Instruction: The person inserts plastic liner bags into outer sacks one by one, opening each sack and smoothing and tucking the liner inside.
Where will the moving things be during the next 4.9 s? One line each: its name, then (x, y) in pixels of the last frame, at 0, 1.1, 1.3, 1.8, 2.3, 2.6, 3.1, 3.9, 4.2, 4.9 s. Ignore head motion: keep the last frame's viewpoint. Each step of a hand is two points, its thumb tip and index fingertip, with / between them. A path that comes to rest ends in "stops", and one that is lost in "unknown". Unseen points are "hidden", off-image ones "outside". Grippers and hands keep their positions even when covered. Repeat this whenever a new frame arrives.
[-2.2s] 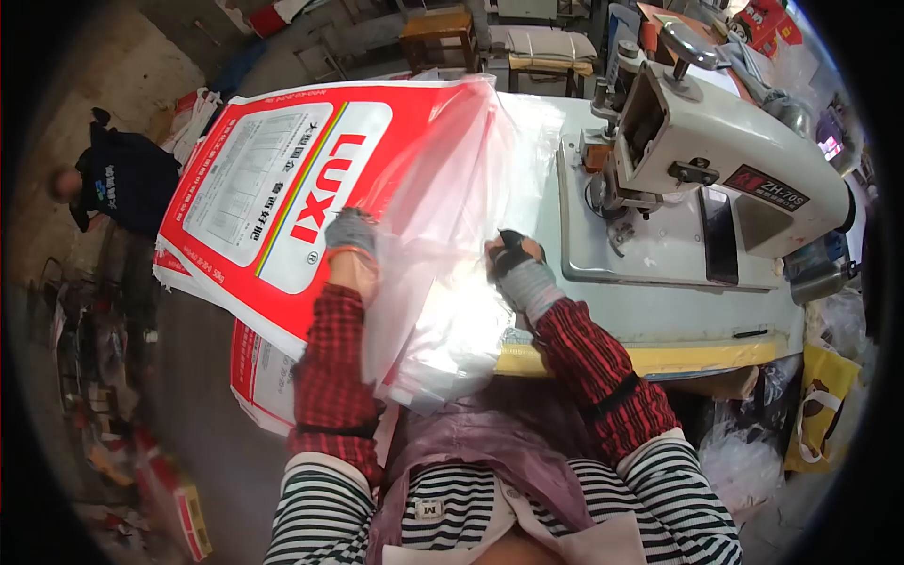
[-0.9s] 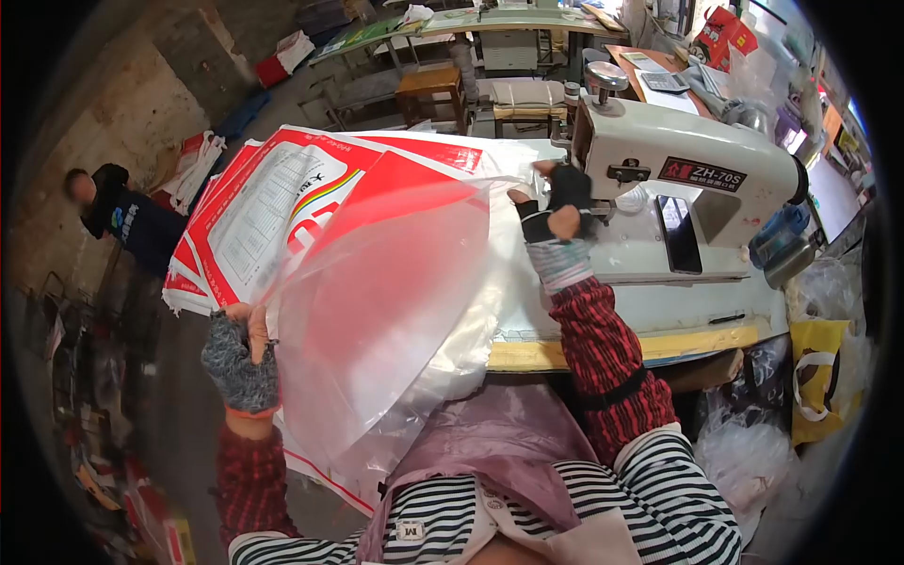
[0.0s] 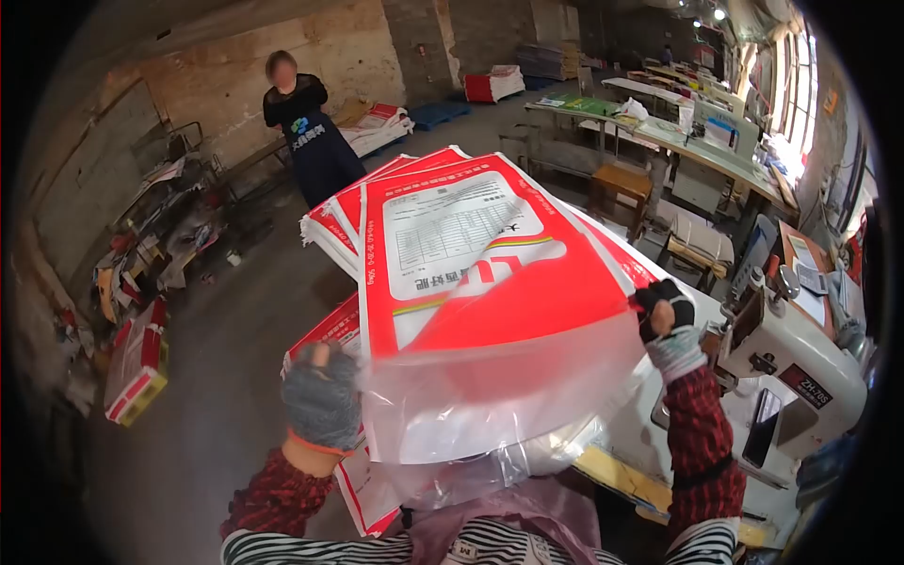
red and white LUXI sack with clear liner: (483, 280) (417, 327) (394, 332) (409, 330) (509, 336) (533, 330) (564, 355) (602, 339) (621, 365) (632, 351)
left hand: (339, 367)/(349, 349) (321, 367)/(320, 362) (256, 369)/(270, 363) (251, 366)/(272, 377) (422, 154)/(423, 150) (684, 259)/(679, 255) (678, 357)/(672, 351) (531, 406)/(533, 401) (634, 463)/(639, 449) (618, 518)/(613, 513)
right hand: (647, 305)/(641, 294) (579, 434)/(575, 423) (582, 434)/(577, 424) (588, 445)/(588, 439) (570, 483)/(570, 463) (587, 524)/(596, 492) (605, 526)/(605, 520) (656, 448)/(653, 447) (659, 458)/(656, 453) (653, 459)/(657, 451)

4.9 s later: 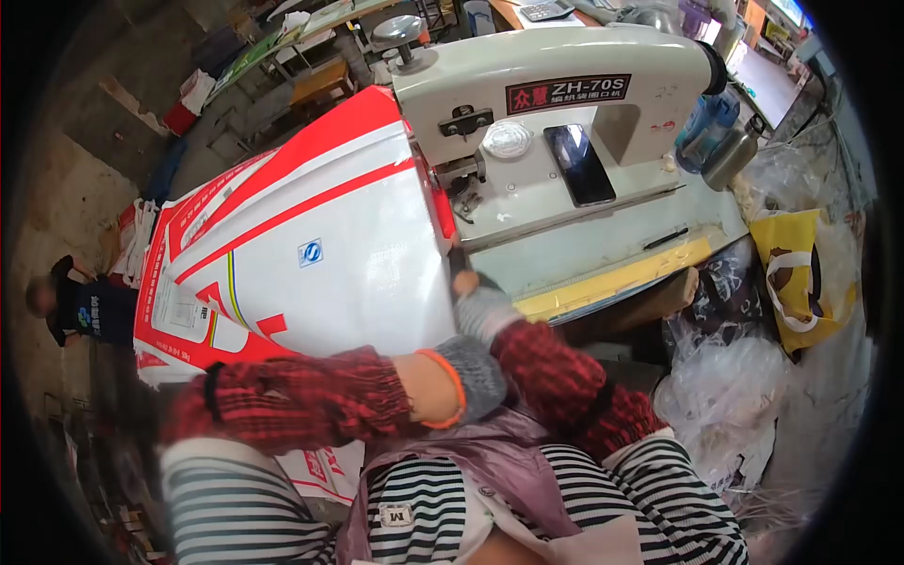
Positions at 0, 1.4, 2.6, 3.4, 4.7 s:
red and white LUXI sack with clear liner: (318, 247) (275, 263) (289, 234) (281, 265) (298, 265)
left hand: (464, 387)/(458, 384) (522, 386)/(515, 378) (484, 384)/(482, 384) (410, 315)/(391, 297) (456, 310)/(449, 304)
right hand: (461, 297)/(463, 283) (461, 282)/(471, 278) (458, 258)/(464, 255) (462, 347)/(459, 330) (485, 330)/(476, 289)

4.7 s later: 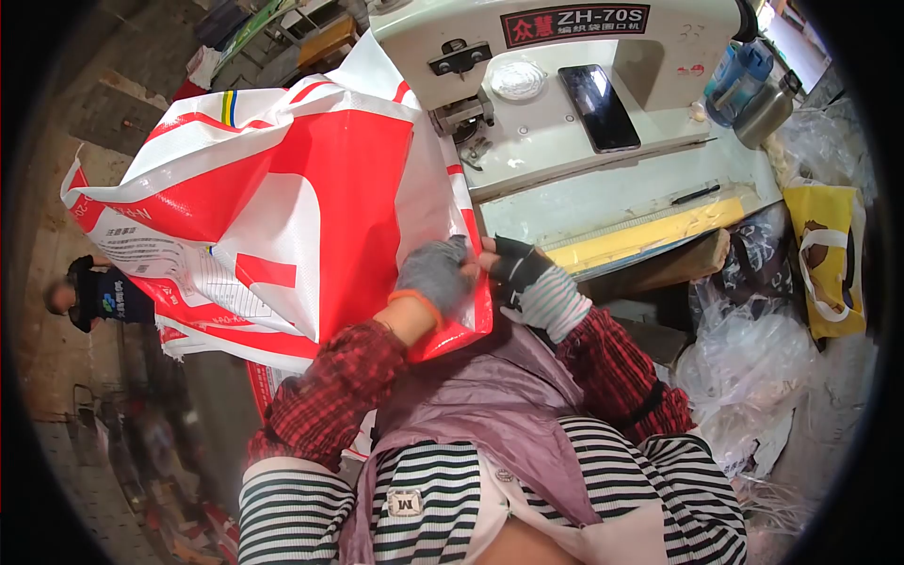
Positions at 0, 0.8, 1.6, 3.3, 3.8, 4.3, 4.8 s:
red and white LUXI sack with clear liner: (290, 226) (257, 202) (243, 258) (245, 357) (287, 436) (283, 403) (283, 403)
left hand: (463, 265)/(455, 259) (466, 274)/(460, 261) (434, 309)/(426, 269) (359, 465)/(361, 466) (407, 517)/(407, 518) (391, 476)/(391, 478) (250, 370)/(242, 366)
right hand: (492, 289)/(482, 243) (457, 226)/(463, 223) (344, 201)/(335, 150) (333, 288)/(316, 272) (335, 392)/(319, 397) (343, 356)/(338, 354) (373, 382)/(367, 374)

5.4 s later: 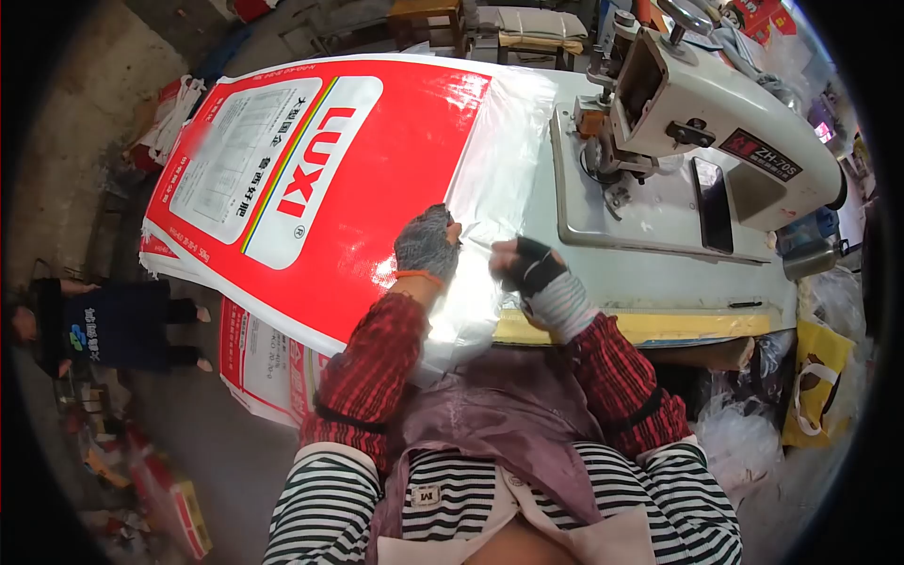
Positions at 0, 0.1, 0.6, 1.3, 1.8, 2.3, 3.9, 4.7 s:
red and white LUXI sack with clear liner: (322, 184) (322, 183) (324, 188) (312, 166) (294, 213) (326, 226) (297, 252) (255, 272)
left hand: (460, 226)/(446, 223) (472, 230)/(456, 223) (455, 224)/(450, 223) (362, 162)/(360, 154) (376, 339)/(348, 328) (207, 367)/(207, 362) (368, 382)/(358, 371) (169, 509)/(160, 475)
right hand: (509, 261)/(500, 255) (517, 228)/(510, 218) (486, 193)/(480, 205) (482, 219)/(481, 223) (392, 380)/(381, 352) (545, 236)/(557, 241) (479, 318)/(463, 305) (457, 348)/(429, 338)

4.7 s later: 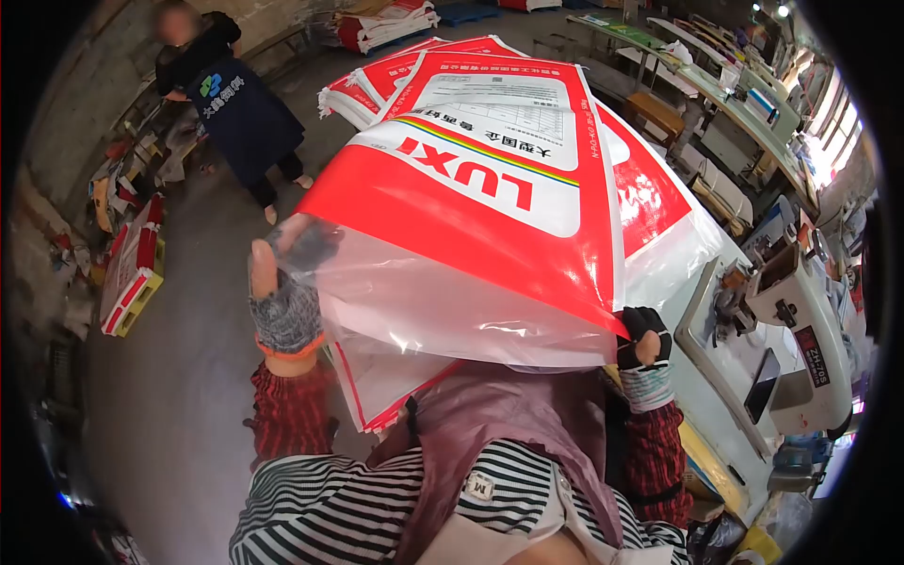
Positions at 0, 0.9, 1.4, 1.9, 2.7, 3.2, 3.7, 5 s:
red and white LUXI sack with clear liner: (473, 184) (496, 213) (521, 221) (651, 267) (625, 263) (666, 240) (667, 282) (712, 267)
left hand: (283, 245)/(306, 215) (302, 255)/(328, 247) (302, 237)/(317, 231) (605, 24)/(605, 29) (702, 290)/(695, 286) (690, 272)/(684, 265) (653, 407)/(657, 390) (704, 407)/(699, 398)
right hand: (632, 331)/(627, 311) (644, 360)/(637, 336) (647, 364)/(643, 342) (644, 384)/(649, 366) (629, 447)/(621, 448) (660, 409)/(659, 410) (674, 380)/(670, 378) (684, 385)/(680, 382)

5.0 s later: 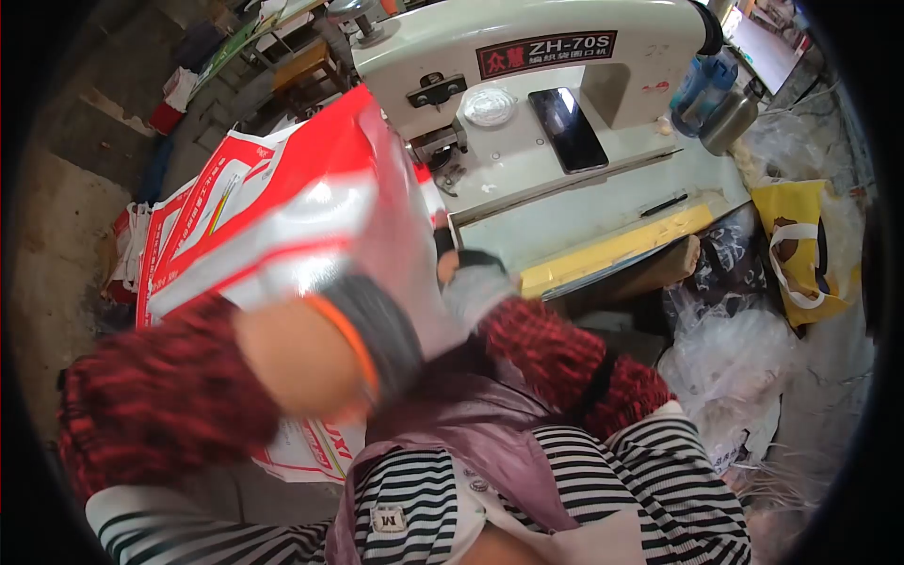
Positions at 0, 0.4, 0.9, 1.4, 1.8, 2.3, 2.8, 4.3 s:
red and white LUXI sack with clear liner: (297, 226) (300, 219) (301, 231) (294, 238) (300, 236) (300, 269) (296, 280) (312, 260)
left hand: (423, 343)/(416, 335) (422, 379)/(416, 370) (441, 367)/(443, 353) (477, 367)/(485, 357) (440, 382)/(432, 374) (386, 244)/(383, 229) (420, 308)/(418, 269) (476, 396)/(457, 367)
right hand: (458, 276)/(460, 270) (463, 294)/(467, 287) (462, 285)/(460, 270) (458, 298)/(459, 297) (451, 250)/(453, 243) (462, 320)/(448, 302) (477, 348)/(456, 332) (456, 295)/(455, 286)

